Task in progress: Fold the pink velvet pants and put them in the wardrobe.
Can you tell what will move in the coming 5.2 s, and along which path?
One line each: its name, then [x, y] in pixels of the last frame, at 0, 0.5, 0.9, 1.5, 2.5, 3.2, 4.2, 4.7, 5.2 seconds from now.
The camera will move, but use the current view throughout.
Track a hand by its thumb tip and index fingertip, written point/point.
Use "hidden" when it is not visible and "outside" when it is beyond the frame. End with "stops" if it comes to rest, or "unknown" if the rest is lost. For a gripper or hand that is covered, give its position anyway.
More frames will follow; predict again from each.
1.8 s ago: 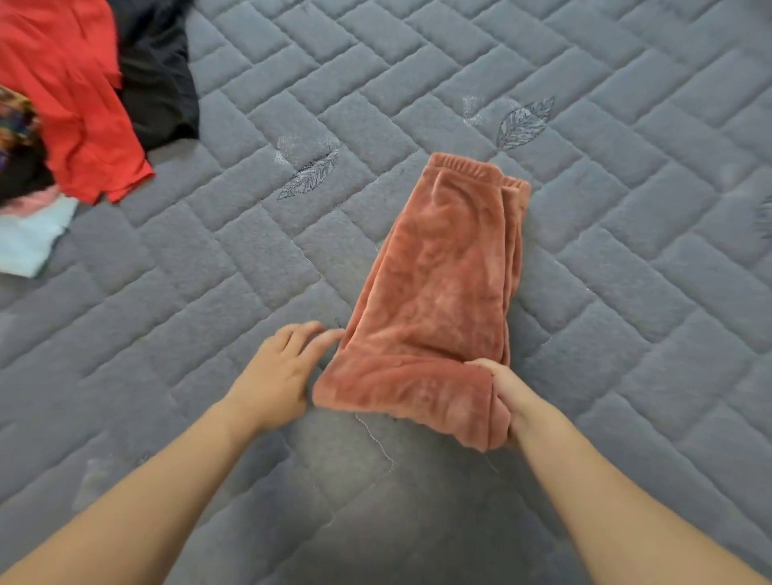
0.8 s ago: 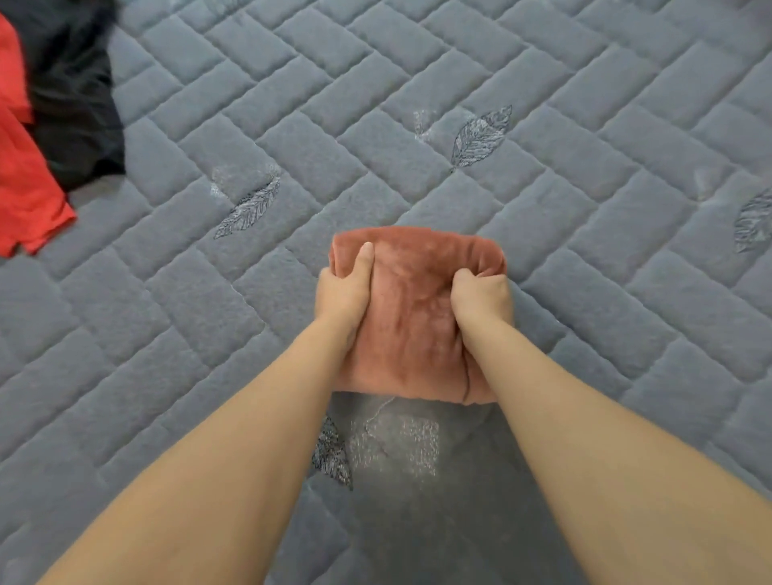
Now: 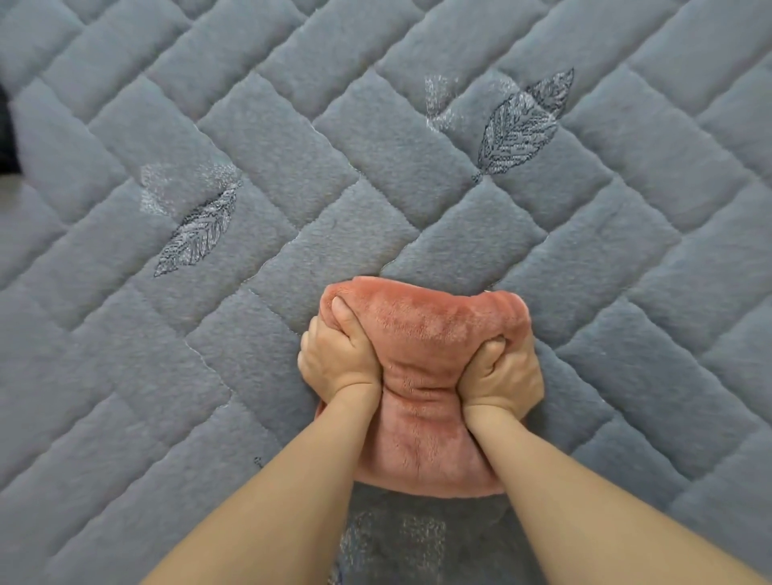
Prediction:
pink velvet pants: [422, 384] [435, 344] [309, 520] hidden hidden hidden hidden hidden hidden
left hand: [333, 301]/[338, 317] [324, 316]/[345, 318] outside unknown
right hand: [499, 330]/[511, 319] [508, 330]/[523, 306] outside/[357, 500] unknown

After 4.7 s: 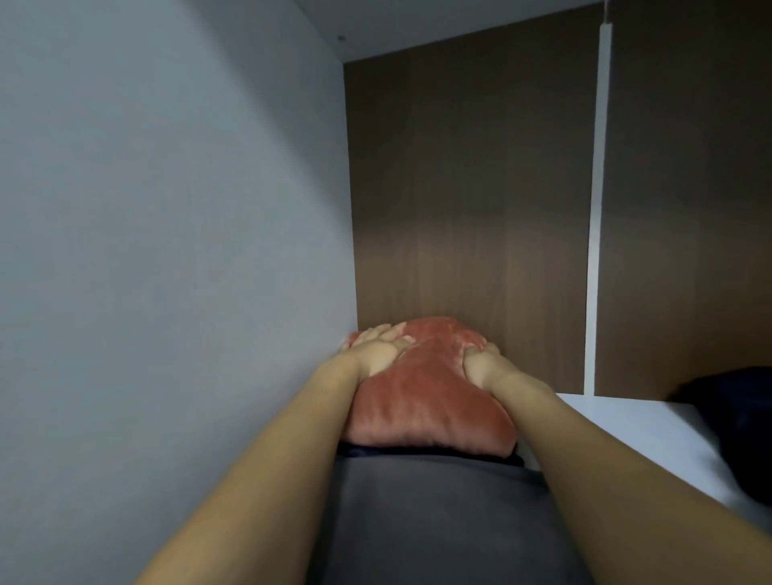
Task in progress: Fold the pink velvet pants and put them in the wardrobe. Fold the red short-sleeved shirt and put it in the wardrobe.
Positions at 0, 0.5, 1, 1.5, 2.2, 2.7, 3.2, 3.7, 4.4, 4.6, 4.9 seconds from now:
pink velvet pants: [428, 388] [333, 456] [333, 456] [333, 456] hidden hidden hidden hidden hidden hidden hidden
left hand: [410, 336]/[403, 322] [428, 298]/[408, 276] [587, 335]/[556, 270] unknown
right hand: [470, 344]/[488, 343] [529, 326]/[550, 308] outside unknown

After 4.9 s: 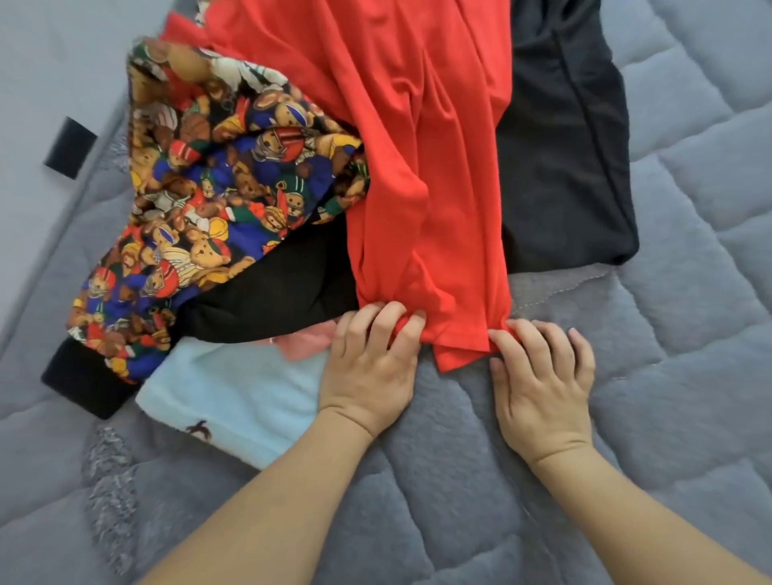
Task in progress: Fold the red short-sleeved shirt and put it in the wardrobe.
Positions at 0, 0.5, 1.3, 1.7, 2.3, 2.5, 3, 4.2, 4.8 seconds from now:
red short-sleeved polo shirt: [422, 151] [453, 429] hidden outside hidden hidden hidden hidden hidden
left hand: [409, 338]/[413, 309] [404, 382]/[406, 377] outside outside outside outside unknown
right hand: [500, 352]/[500, 326] [504, 387]/[497, 378] outside outside/[673, 574] outside outside outside outside outside

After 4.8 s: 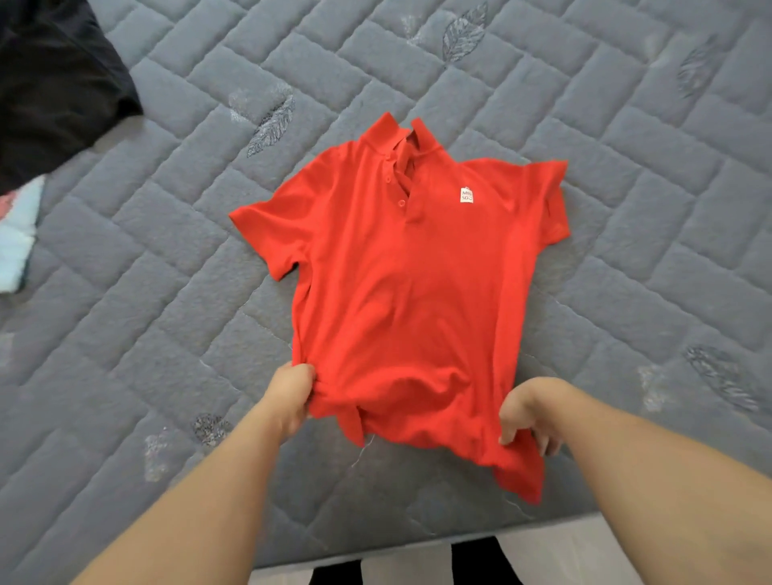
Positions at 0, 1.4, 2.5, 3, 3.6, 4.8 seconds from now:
red short-sleeved polo shirt: [410, 302] [413, 317] [412, 279] [412, 268] [414, 264] [421, 282]
left hand: [312, 379]/[318, 370] [243, 468]/[240, 469] [359, 169]/[350, 154] [349, 166]/[363, 149] [348, 164]/[359, 150] [353, 233]/[338, 219]
right hand: [511, 442]/[527, 438] [412, 370]/[408, 348] [426, 161]/[418, 167] [444, 158]/[443, 152] [464, 166]/[454, 155] [409, 156]/[410, 136]

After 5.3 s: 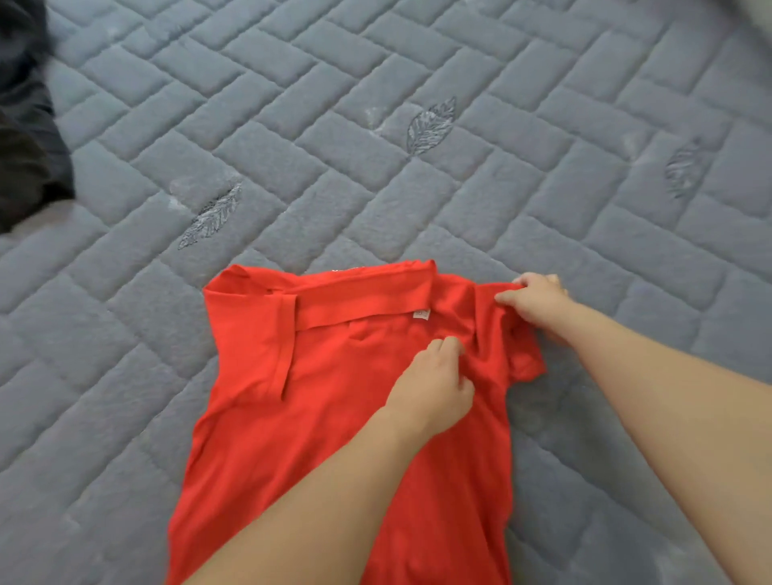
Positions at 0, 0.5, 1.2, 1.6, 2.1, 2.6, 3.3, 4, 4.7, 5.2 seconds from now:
red short-sleeved polo shirt: [356, 416] [363, 435] [372, 489] [337, 493] [315, 510] [339, 370] [251, 415] outside [131, 459] [108, 479]
left hand: [461, 380]/[460, 355] [519, 388]/[526, 372] [344, 456]/[333, 450] outside [136, 573]/outside [202, 317]/[214, 341] [144, 425]/[154, 418] outside [36, 498]/[40, 497] [44, 539]/[64, 508]
right hand: [493, 298]/[503, 294] [570, 315]/[572, 303] [443, 434]/[484, 396] outside [466, 527]/[462, 544] [469, 269]/[461, 278] [195, 314]/[197, 321] outside [135, 352]/[147, 343] [54, 421]/[86, 403]

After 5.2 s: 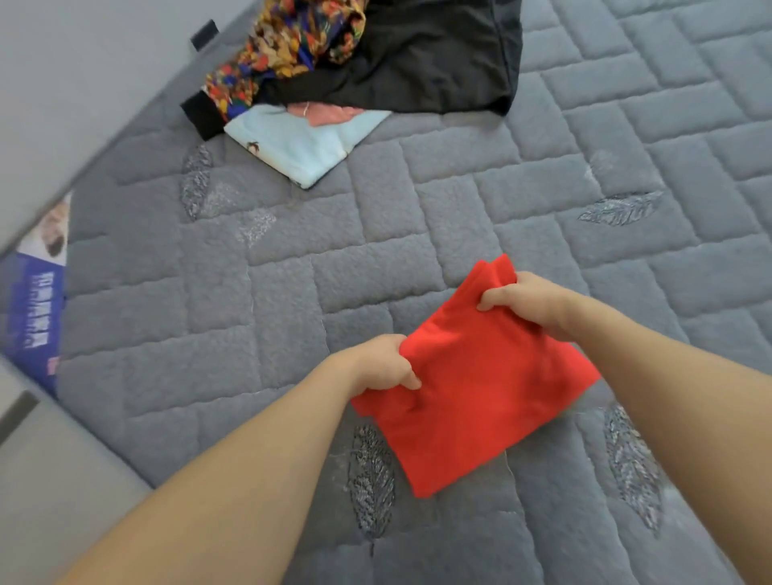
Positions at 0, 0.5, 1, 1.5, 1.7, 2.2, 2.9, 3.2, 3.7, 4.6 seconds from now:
red short-sleeved polo shirt: [476, 380] [73, 558] hidden hidden hidden hidden hidden hidden hidden hidden
left hand: [416, 388]/[421, 371] outside unknown
right hand: [473, 310]/[476, 305] outside/[41, 447] unknown

